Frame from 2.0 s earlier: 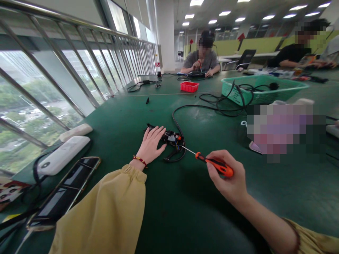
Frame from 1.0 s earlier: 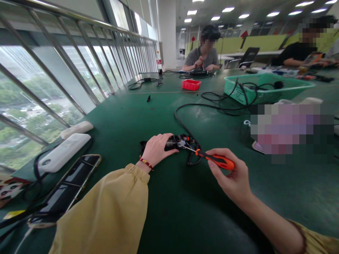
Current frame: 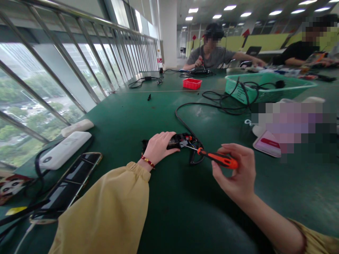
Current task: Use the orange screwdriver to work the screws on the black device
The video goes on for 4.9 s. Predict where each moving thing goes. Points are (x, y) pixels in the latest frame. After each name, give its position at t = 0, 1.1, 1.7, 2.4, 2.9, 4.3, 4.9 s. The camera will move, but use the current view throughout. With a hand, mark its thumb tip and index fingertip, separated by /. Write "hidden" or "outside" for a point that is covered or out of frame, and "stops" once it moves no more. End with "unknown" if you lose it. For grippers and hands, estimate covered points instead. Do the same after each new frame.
orange and black screwdriver: (213, 157) (211, 157) (210, 158) (210, 157) (211, 162) (208, 159) (206, 160)
right hand: (213, 163)/(223, 147) (212, 165)/(223, 152) (212, 166)/(221, 152) (212, 165)/(220, 154) (209, 166)/(214, 154) (208, 162)/(211, 151) (206, 163)/(209, 157)

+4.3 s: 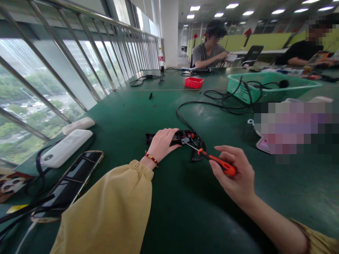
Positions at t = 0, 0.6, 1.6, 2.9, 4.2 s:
orange and black screwdriver: (212, 159) (211, 160) (211, 159) (218, 154) (217, 150)
right hand: (212, 162)/(216, 151) (210, 163)/(214, 156) (210, 163)/(211, 160) (218, 155)/(221, 151) (220, 156)/(229, 142)

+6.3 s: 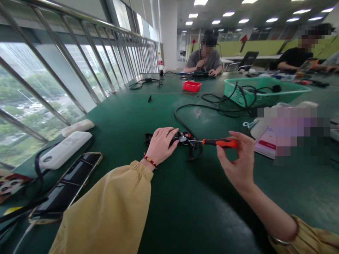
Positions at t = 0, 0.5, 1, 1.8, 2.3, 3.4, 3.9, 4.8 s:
orange and black screwdriver: (215, 143) (213, 148) (213, 151) (213, 147) (212, 154) (215, 154) (214, 152) (214, 150)
right hand: (218, 148)/(229, 134) (217, 150)/(222, 142) (213, 153)/(217, 147) (216, 152)/(223, 142) (214, 154)/(216, 148) (216, 155)/(219, 149) (215, 158)/(220, 148) (216, 157)/(222, 144)

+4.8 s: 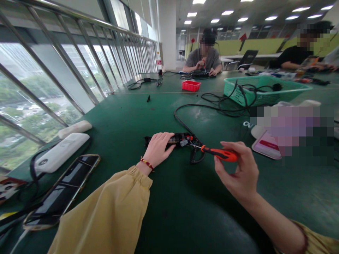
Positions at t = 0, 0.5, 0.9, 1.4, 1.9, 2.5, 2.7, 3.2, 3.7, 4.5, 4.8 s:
orange and black screwdriver: (214, 152) (213, 159) (197, 168) (197, 168) (197, 168) (209, 149) (206, 150) (206, 151) (212, 150) (208, 158) (205, 156)
black corded device: (170, 140) (170, 139) (159, 139) (93, 132) (99, 131) (179, 136) stops
left hand: (174, 145)/(174, 137) (173, 145)/(174, 136) (162, 141)/(159, 131) (100, 134)/(94, 128) (100, 133)/(98, 125) (182, 141)/(181, 134) (167, 130)/(167, 125) (133, 138)/(137, 133) (162, 156)/(168, 155) (169, 152)/(172, 153) (169, 152)/(173, 151)
right hand: (216, 159)/(222, 146) (209, 161)/(210, 157) (196, 179)/(189, 171) (196, 179)/(188, 170) (196, 179)/(188, 170) (205, 158)/(201, 149) (204, 160)/(200, 151) (203, 162)/(199, 154) (206, 156)/(205, 151) (203, 160)/(200, 162) (199, 158)/(196, 159)

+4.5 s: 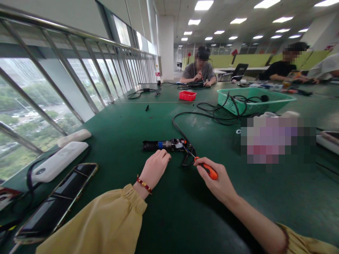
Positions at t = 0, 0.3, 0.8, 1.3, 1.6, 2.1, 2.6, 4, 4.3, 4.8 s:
orange and black screwdriver: (203, 165) (200, 163) (202, 156) (205, 150) (204, 152) (204, 153) (203, 158) (200, 161) (206, 157) (203, 120)
left hand: (166, 160)/(169, 161) (167, 160)/(171, 159) (167, 159)/(170, 161) (172, 146)/(177, 142) (176, 143)/(179, 143) (172, 148)/(178, 142) (162, 162)/(169, 162) (179, 148)/(179, 149) (172, 151)/(170, 138) (175, 146)/(170, 139)
right hand: (198, 167)/(195, 169) (194, 165)/(192, 167) (200, 159)/(200, 151) (202, 152)/(203, 151) (201, 153)/(202, 153) (201, 155)/(201, 154) (200, 161)/(200, 160) (197, 164)/(196, 162) (203, 158)/(201, 160) (206, 110)/(209, 118)

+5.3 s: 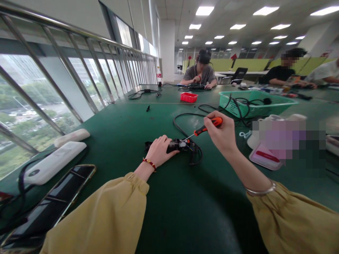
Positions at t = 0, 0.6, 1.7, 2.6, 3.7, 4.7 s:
orange and black screwdriver: (204, 128) (202, 130) (199, 126) (204, 136) (202, 133) (203, 130)
right hand: (205, 119)/(208, 127) (203, 121)/(206, 127) (203, 127)/(203, 115) (200, 139)/(209, 138) (201, 136)/(208, 136) (204, 133)/(204, 128)

